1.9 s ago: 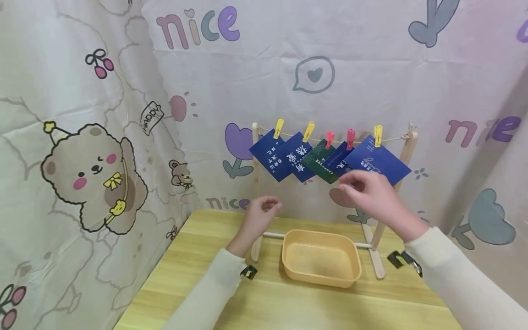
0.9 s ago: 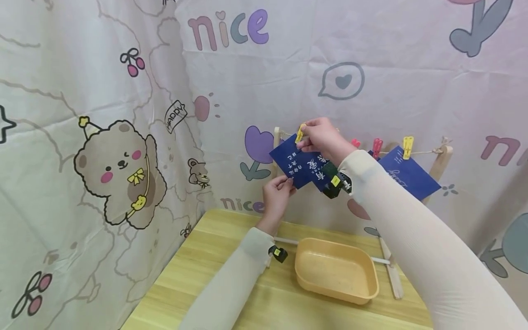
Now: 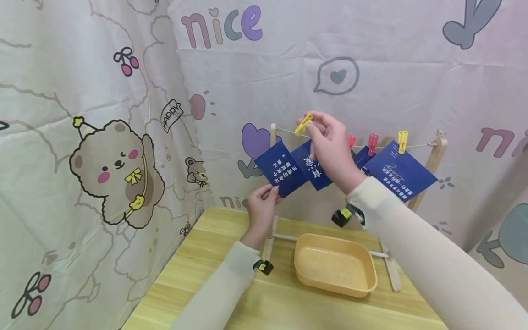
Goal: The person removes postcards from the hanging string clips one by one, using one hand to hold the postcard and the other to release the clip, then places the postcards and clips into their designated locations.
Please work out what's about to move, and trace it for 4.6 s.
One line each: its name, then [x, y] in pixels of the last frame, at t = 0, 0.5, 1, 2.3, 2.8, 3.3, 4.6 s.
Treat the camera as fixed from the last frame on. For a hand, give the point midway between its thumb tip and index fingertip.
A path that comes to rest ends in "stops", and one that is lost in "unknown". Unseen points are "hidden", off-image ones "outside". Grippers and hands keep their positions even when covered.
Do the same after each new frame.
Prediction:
blue postcard with three lines of small white text: [280, 169] [291, 221] [302, 241] [289, 218] [290, 220] [288, 220] [317, 285]
yellow clothespin: [304, 124] [334, 208] [341, 242] hidden hidden hidden [312, 252]
left hand: [272, 187] [273, 234] [283, 251] [271, 229] [271, 230] [270, 231] [295, 271]
right hand: [301, 117] [331, 202] [339, 236] [296, 247] [297, 250] unknown

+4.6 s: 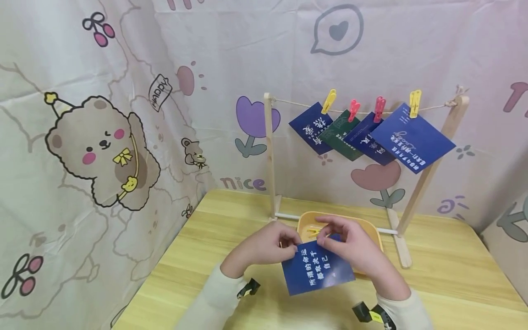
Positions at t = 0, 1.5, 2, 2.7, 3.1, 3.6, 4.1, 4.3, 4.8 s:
blue postcard with three lines of small white text: [318, 266] [281, 237] [268, 274] [268, 278] stops
left hand: [294, 251] [260, 235] [248, 270] [248, 278] [248, 276] [250, 249] [279, 167] [286, 145] [290, 129]
right hand: [313, 231] [328, 216] [328, 215] [327, 215] [324, 215] [327, 215] [320, 148] [320, 131] [324, 88]

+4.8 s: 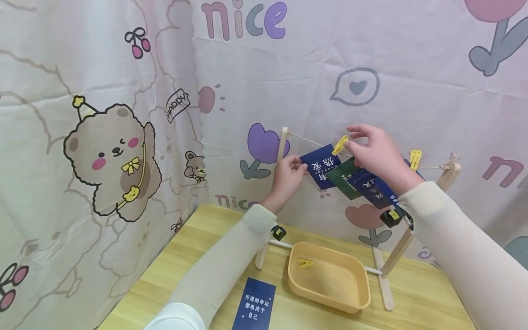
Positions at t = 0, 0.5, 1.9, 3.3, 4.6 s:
blue postcard with four large white characters: [322, 167] [323, 169] [299, 198] [269, 232] [291, 245]
yellow clothespin: [340, 145] [339, 146] [349, 189] [301, 264] [304, 273]
left hand: [301, 164] [301, 167] [270, 198] [243, 240] [265, 258]
right hand: [342, 135] [336, 141] [348, 186] [301, 273] [304, 250]

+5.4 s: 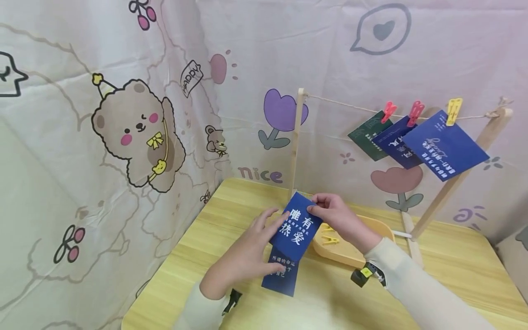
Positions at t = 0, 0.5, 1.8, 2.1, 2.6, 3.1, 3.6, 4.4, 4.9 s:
blue postcard with four large white characters: [296, 226] [294, 244] [283, 266] [283, 266] [283, 266] stops
left hand: [281, 239] [284, 248] [277, 269] [277, 268] [277, 268] [277, 268] [279, 239] [341, 139] [348, 137]
right hand: [303, 211] [293, 223] [317, 220] [316, 222] [316, 224] [318, 224] [336, 198] [388, 94] [384, 106]

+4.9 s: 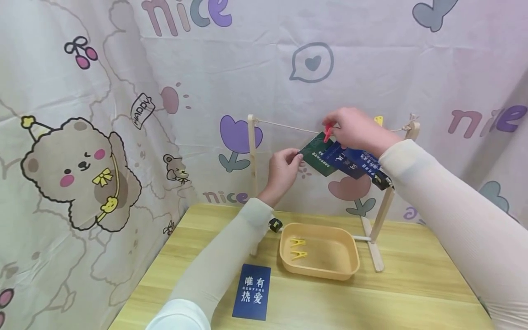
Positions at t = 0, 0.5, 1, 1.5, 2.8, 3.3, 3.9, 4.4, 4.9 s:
dark green postcard: [319, 155] [319, 154] [308, 166] [288, 197] [261, 225] [262, 229] [259, 258] [261, 272] [257, 281]
red clothespin: [328, 133] [330, 127] [334, 123] [323, 192] [305, 245] [304, 246] hidden hidden [307, 243]
left hand: [298, 154] [298, 154] [281, 165] [262, 185] [240, 211] [241, 213] [259, 227] [256, 255] [251, 287]
right hand: [323, 125] [326, 119] [333, 118] [315, 188] [300, 244] [300, 244] [275, 235] [274, 251] [263, 253]

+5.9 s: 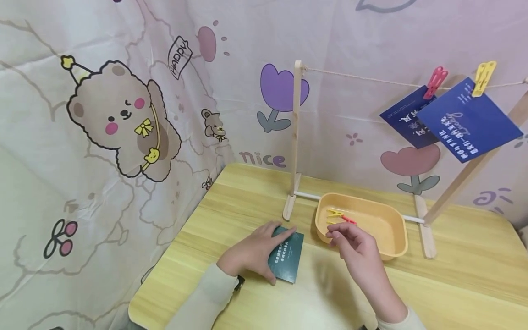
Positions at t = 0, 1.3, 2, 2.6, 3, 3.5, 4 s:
dark green postcard: [286, 255] [288, 253] [289, 252] [290, 254] [288, 265] stops
left hand: [282, 258] [284, 257] [285, 257] [286, 257] [315, 233] [373, 132] [382, 122]
right hand: [327, 233] [330, 236] [334, 234] [336, 235] [364, 221] [419, 228] [456, 215]

